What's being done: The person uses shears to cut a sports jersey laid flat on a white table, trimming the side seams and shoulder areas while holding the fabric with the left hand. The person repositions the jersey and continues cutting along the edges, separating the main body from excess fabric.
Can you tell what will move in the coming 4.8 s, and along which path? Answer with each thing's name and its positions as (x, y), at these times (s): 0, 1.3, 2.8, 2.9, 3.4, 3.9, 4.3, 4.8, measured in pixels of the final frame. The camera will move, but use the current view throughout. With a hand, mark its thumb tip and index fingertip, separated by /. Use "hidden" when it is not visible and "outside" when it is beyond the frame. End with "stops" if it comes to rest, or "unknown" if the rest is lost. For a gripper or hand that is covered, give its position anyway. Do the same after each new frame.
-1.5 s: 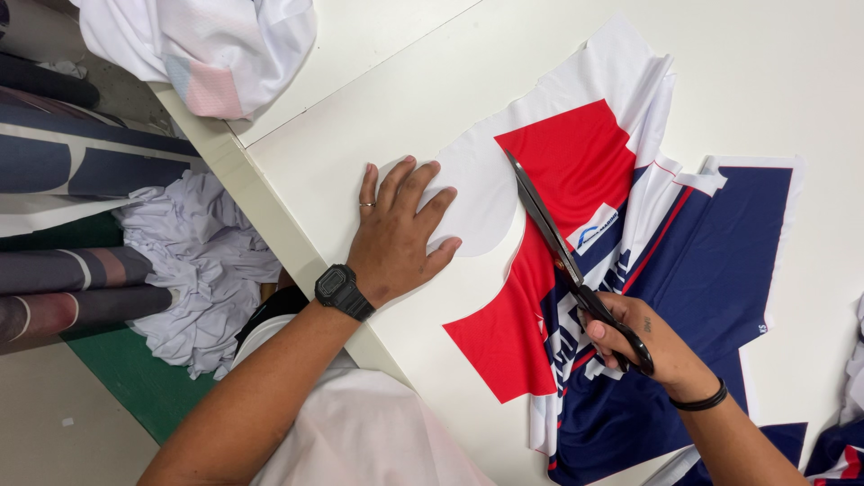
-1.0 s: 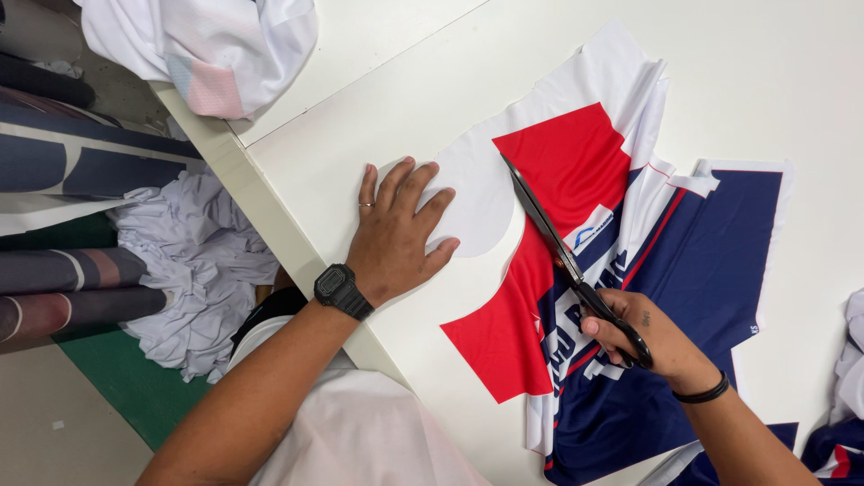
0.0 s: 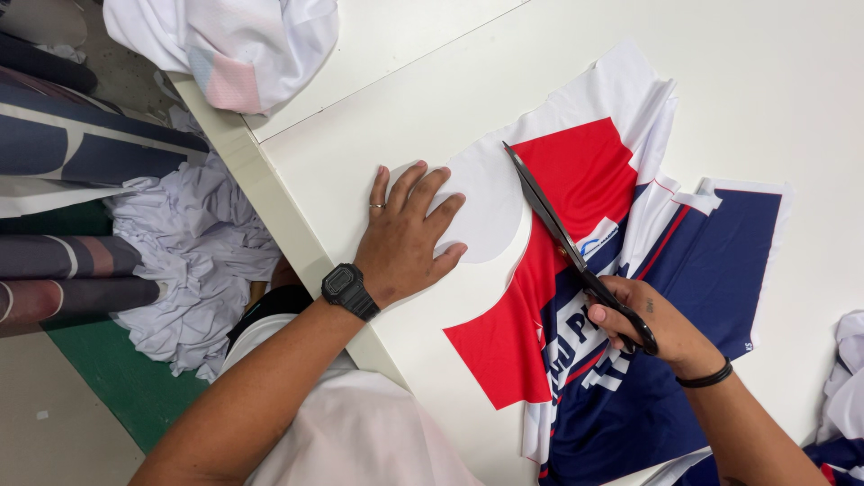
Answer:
black tailor's shears: (578, 261) (555, 245) (654, 392) (705, 367) (452, 381) (408, 315) stops
red, white and navy jersey panel: (621, 283) (601, 269) (575, 350) (591, 367) (652, 296) (628, 271) (635, 263) (638, 262)
white fabric offcut: (482, 204) (422, 207) hidden hidden hidden hidden hidden hidden
left hand: (460, 249)/(457, 201) (397, 217)/(404, 208) (478, 216)/(504, 186) (511, 193)/(550, 161) (418, 212)/(447, 186) (416, 208)/(446, 180) stops
right hand: (588, 308)/(596, 319) (572, 291)/(577, 305) (606, 412)/(656, 432) (654, 381)/(706, 398) (437, 468)/(420, 442) (376, 367)/(366, 377) (379, 358)/(370, 379) (369, 346)/(364, 382)

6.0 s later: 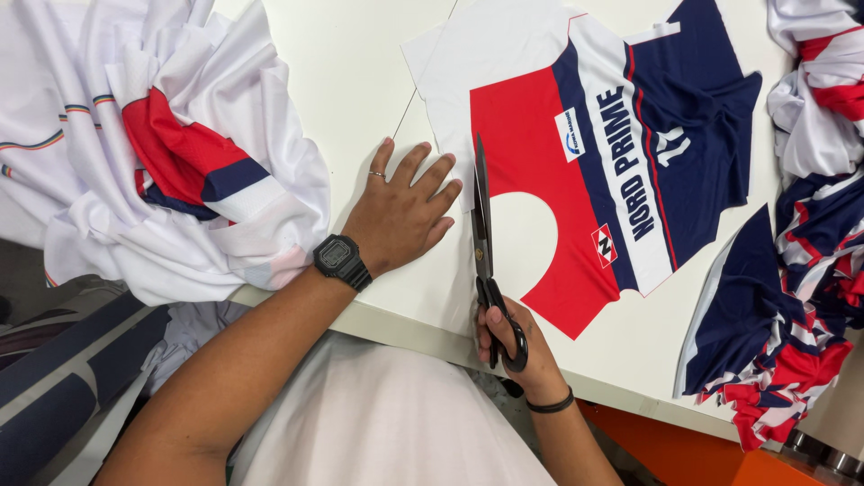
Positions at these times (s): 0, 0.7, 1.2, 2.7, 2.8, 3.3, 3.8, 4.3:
black tailor's shears: (483, 263) (480, 242) (478, 218) (521, 270) (539, 300) (704, 136) outside (651, 250)
red, white and navy jersey panel: (625, 159) (625, 150) (625, 152) (578, 179) (547, 231) (545, 196) (594, 141) (662, 172)
left hand: (449, 222)/(454, 185) (447, 217)/(453, 180) (446, 213)/(452, 175) (405, 175)/(403, 124) (384, 246)/(360, 215) (542, 101)/(559, 24) outside (436, 292)/(447, 261)
right hand: (493, 307)/(481, 326) (486, 286)/(474, 306) (487, 261)/(472, 283) (503, 312)/(544, 290) (525, 332)/(555, 305) (667, 185)/(709, 175) (772, 60)/(829, 54) (620, 297)/(653, 287)

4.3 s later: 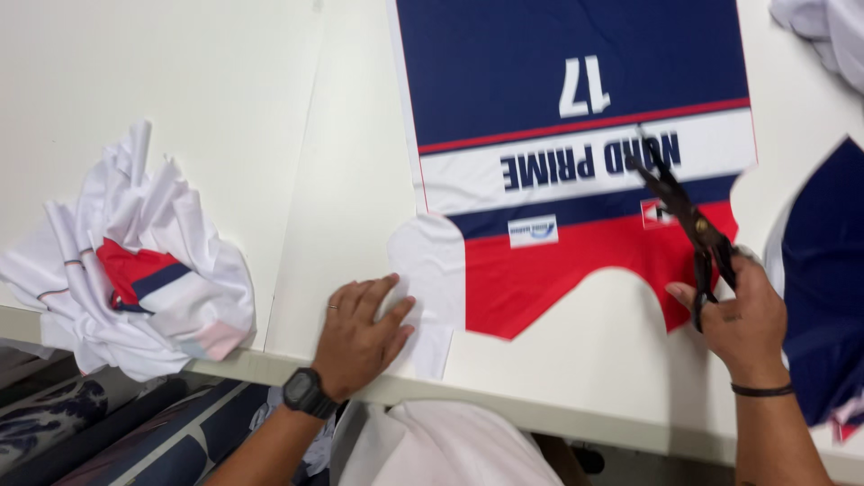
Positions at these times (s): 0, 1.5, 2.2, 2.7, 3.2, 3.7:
black tailor's shears: (691, 223) (473, 410) (465, 386) (462, 387) (462, 371) (465, 363)
red, white and navy jersey panel: (583, 142) (531, 202) (534, 192) (526, 170) (526, 158) (527, 158)
left hand: (409, 323)/(410, 293) (405, 354)/(409, 329) (404, 354)/(409, 329) (403, 357)/(407, 331) stops
right hand: (667, 290)/(717, 267) (463, 472)/(470, 480) (455, 441)/(464, 461) (453, 432)/(464, 456) (458, 414)/(463, 442) (464, 410)/(468, 438)

